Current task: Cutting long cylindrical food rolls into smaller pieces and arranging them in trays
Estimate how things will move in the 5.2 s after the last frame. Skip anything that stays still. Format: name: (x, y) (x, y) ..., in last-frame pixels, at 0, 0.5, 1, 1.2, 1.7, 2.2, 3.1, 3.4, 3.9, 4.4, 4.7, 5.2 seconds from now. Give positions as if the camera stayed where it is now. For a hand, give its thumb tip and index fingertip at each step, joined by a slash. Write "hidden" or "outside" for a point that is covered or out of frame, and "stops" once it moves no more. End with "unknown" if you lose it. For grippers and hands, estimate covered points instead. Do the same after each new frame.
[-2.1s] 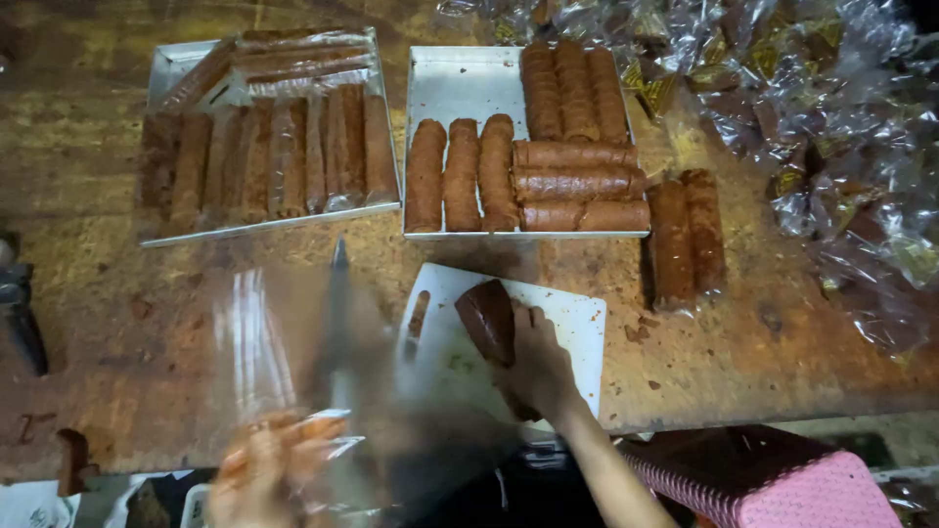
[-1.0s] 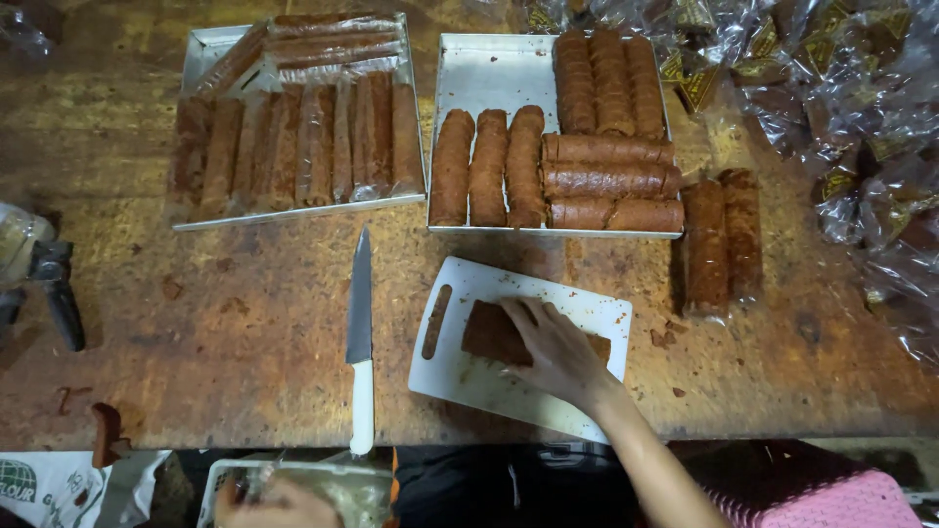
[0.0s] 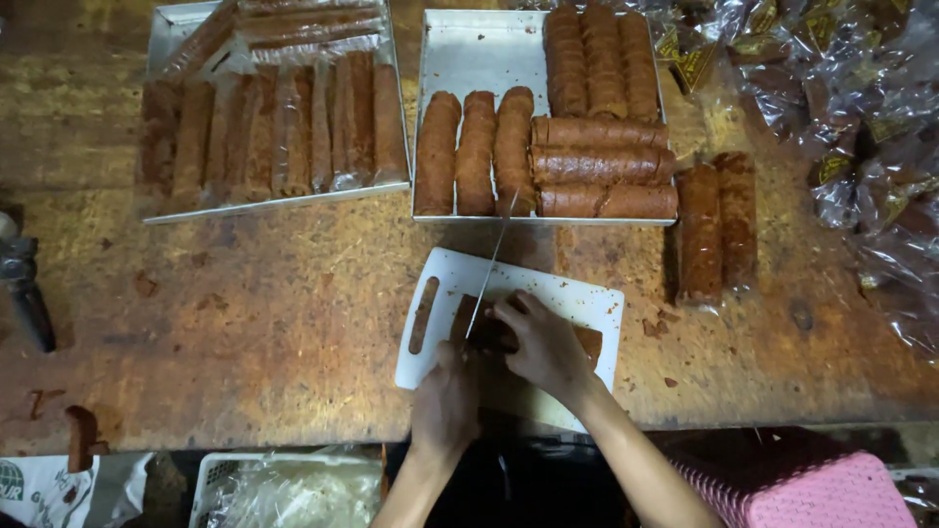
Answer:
white-handled kitchen knife: (475, 315) (474, 320) (465, 367) (462, 384) (456, 410) (510, 322) (490, 391) (464, 431) (527, 353) (529, 350) (530, 379) (492, 433)
left hand: (463, 380)/(468, 363) (467, 394)/(460, 360) (465, 412)/(442, 411) (444, 436)/(432, 443) (442, 455)/(421, 466) (502, 423)/(487, 364) (461, 440)/(446, 446) (440, 484)/(420, 491) (495, 393)/(494, 386) (504, 385)/(484, 389) (488, 419)/(476, 426) (462, 473)/(436, 491)
right hand: (513, 351)/(494, 312) (508, 353)/(496, 319) (492, 349)/(496, 317) (492, 348)/(496, 316) (505, 366)/(494, 313) (544, 357)/(516, 310) (511, 355)/(524, 314) (508, 359)/(521, 313) (548, 367)/(538, 315) (535, 359)/(542, 320) stops

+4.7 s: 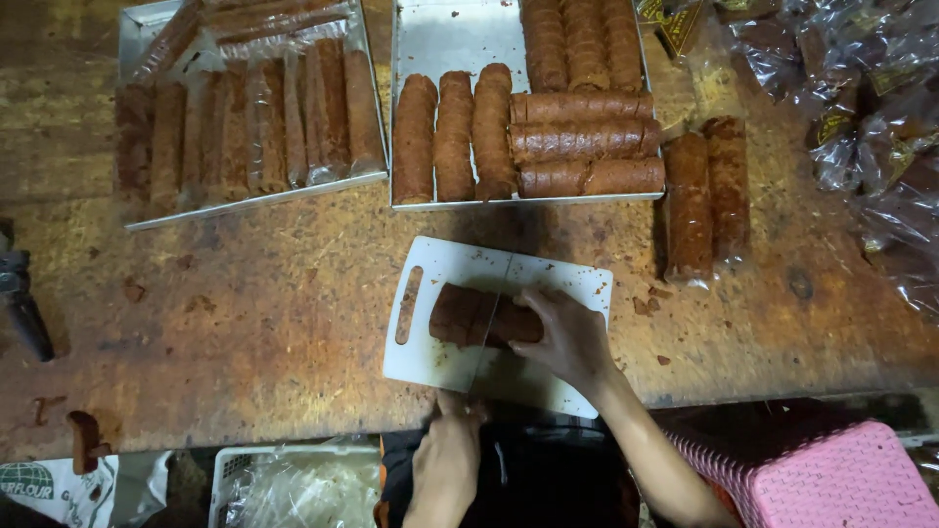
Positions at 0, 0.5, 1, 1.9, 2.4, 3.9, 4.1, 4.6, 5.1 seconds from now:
white-handled kitchen knife: (477, 370) (457, 422) (492, 354) (493, 376) (465, 430) (517, 354) (512, 375) (484, 427) (524, 357)
left hand: (472, 408)/(461, 415) (452, 462)/(428, 479) (496, 380)/(479, 387) (482, 410)/(476, 427) (460, 470)/(437, 484) (509, 395)/(486, 380) (511, 404)/(490, 417) (476, 468)/(452, 482) (522, 401)/(508, 386)
right hand: (513, 347)/(520, 302) (511, 348)/(519, 303) (548, 358)/(544, 308) (531, 353)/(539, 309) (525, 350)/(541, 309) (546, 352)/(557, 321) (542, 351)/(557, 319) (537, 352)/(558, 316) (563, 365)/(574, 315)

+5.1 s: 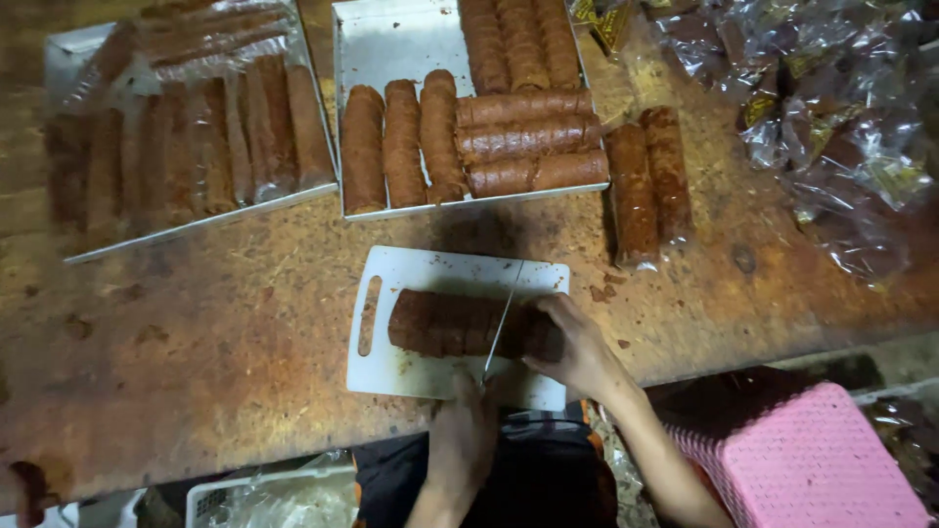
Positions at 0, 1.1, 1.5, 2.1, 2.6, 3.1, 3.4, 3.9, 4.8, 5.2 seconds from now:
white-handled kitchen knife: (490, 356) (495, 382) (476, 428) (534, 330) (519, 355) (515, 398) (490, 423) (307, 380) (285, 348) (285, 348)
brown cake roll: (469, 326) (470, 327) (471, 328) (470, 328) (469, 329) (473, 329) (471, 328) (469, 328) (412, 153) (400, 55)
left hand: (491, 399)/(477, 386) (488, 416)/(473, 432) (469, 465)/(448, 483) (528, 378)/(525, 381) (514, 395)/(500, 386) (501, 431)/(489, 450) (483, 469)/(458, 485) (326, 400)/(296, 401) (371, 113)/(348, 129) (369, 82)/(367, 39)
right hand: (527, 360)/(532, 309) (522, 350)/(534, 317) (523, 356)/(536, 316) (542, 363)/(549, 321) (540, 362)/(547, 329) (540, 356)/(550, 328) (542, 355)/(556, 325) (520, 371)/(520, 299) (459, 171)/(439, 106) (408, 64)/(405, 31)

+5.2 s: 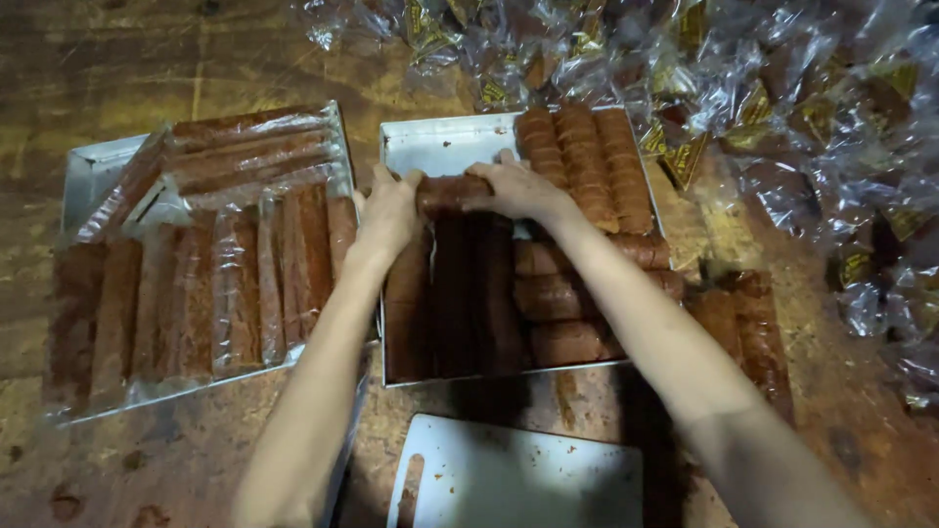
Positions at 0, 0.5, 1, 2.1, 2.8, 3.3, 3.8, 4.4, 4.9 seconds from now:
white-handled kitchen knife: (348, 447) (348, 447) (348, 447) (348, 447) (348, 447) (348, 447) (348, 447) outside outside
brown cake roll: (760, 345) (760, 345) (756, 339) outside outside outside outside outside outside
clear plastic wrapper: (760, 351) (760, 351) (755, 344) (530, 524) outside hidden hidden hidden hidden
left hand: (419, 223)/(420, 178) (384, 273)/(371, 247) outside outside outside unknown
right hand: (465, 212)/(463, 172) (602, 236)/(610, 226) (745, 391)/(782, 355) outside outside outside/(502, 508) outside outside outside/(480, 522)

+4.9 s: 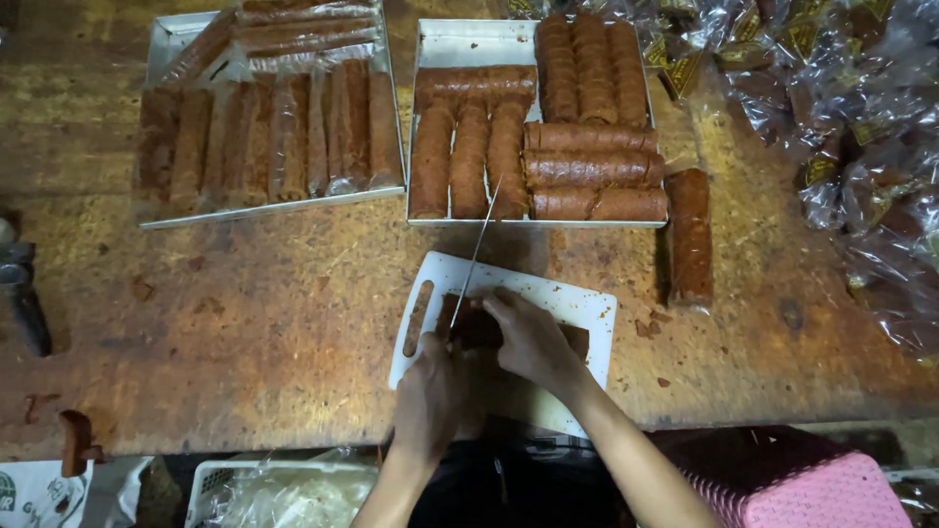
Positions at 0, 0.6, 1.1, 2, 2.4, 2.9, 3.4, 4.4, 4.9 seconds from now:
white-handled kitchen knife: (456, 312) (450, 334) (439, 378) (438, 376) (473, 317) (462, 355) (450, 396) (472, 358) (486, 338)
left hand: (461, 353)/(442, 358) (449, 412)/(435, 374) (419, 427)/(416, 421) (437, 416)/(423, 424) (471, 359)/(454, 355) (461, 421)/(446, 394) (450, 434)/(430, 440) (482, 395)/(462, 390) (491, 365)/(469, 360)
right hand: (507, 344)/(477, 307) (477, 352)/(483, 310) (472, 352)/(483, 310) (490, 365)/(489, 309) (525, 347)/(505, 313) (494, 356)/(505, 310) (492, 355)/(506, 313) (519, 367)/(523, 319) (521, 360)/(523, 309)

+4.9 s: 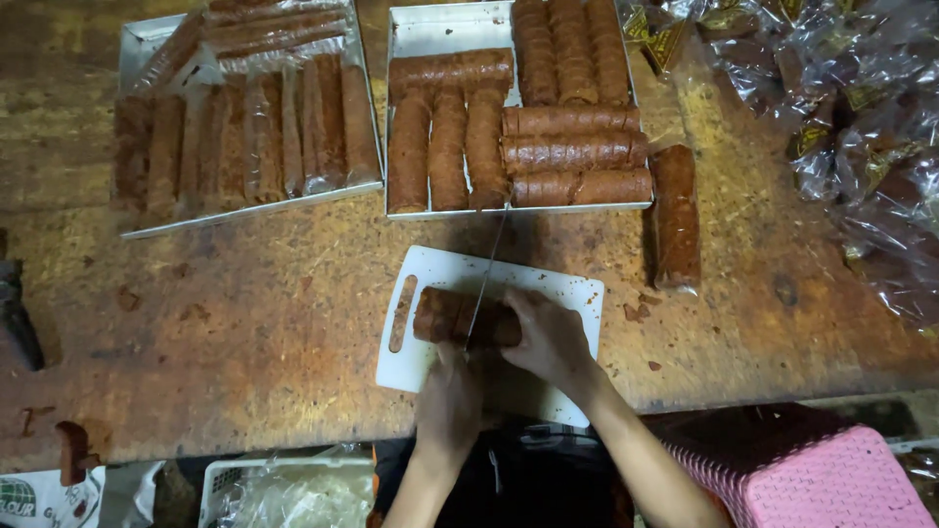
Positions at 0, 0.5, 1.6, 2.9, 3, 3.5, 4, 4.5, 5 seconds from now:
white-handled kitchen knife: (471, 330) (460, 374) (485, 343) (474, 392) (465, 412) (468, 393) (512, 327) (501, 353) (493, 381)
left hand: (476, 357)/(453, 353) (468, 418)/(448, 420) (482, 386)/(455, 366) (463, 432)/(447, 435) (464, 444)/(445, 463) (466, 432)/(448, 426) (510, 362)/(503, 366) (506, 387)/(495, 373) (489, 410)/(478, 428)
right hand: (505, 351)/(505, 299) (493, 354)/(508, 306) (525, 362)/(522, 307) (505, 354)/(520, 314) (504, 354)/(519, 312) (512, 369)/(513, 309) (567, 349)/(541, 324) (530, 358)/(540, 324) (525, 354)/(539, 320)

